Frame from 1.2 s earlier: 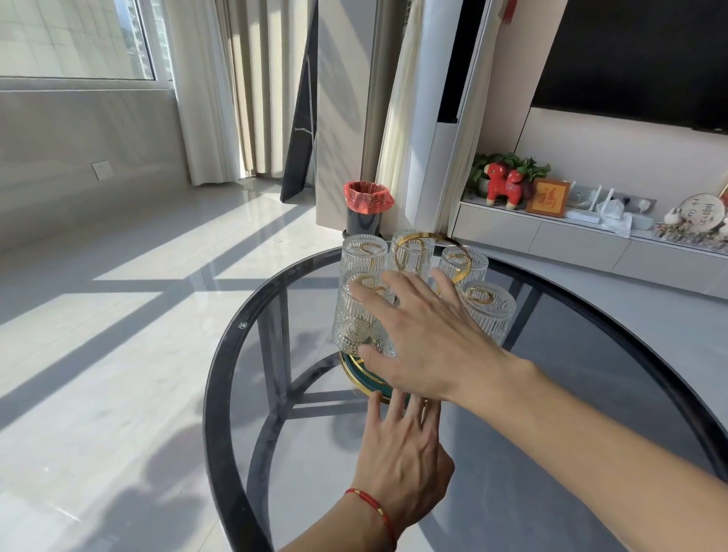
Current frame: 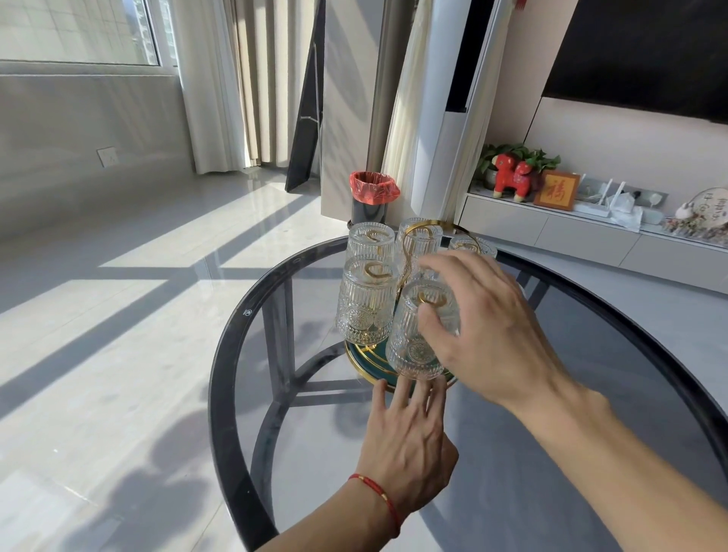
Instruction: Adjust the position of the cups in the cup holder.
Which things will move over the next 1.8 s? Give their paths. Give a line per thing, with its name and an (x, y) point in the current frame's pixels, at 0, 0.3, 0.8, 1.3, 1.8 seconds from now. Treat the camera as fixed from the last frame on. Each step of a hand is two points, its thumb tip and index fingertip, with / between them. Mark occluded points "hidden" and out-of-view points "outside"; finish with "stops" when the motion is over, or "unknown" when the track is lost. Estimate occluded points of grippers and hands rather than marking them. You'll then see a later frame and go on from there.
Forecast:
right hand: (425, 304)/(421, 262) (463, 336)/(458, 302) (433, 342)/(424, 297) (432, 349)/(426, 295) (436, 354)/(423, 297)

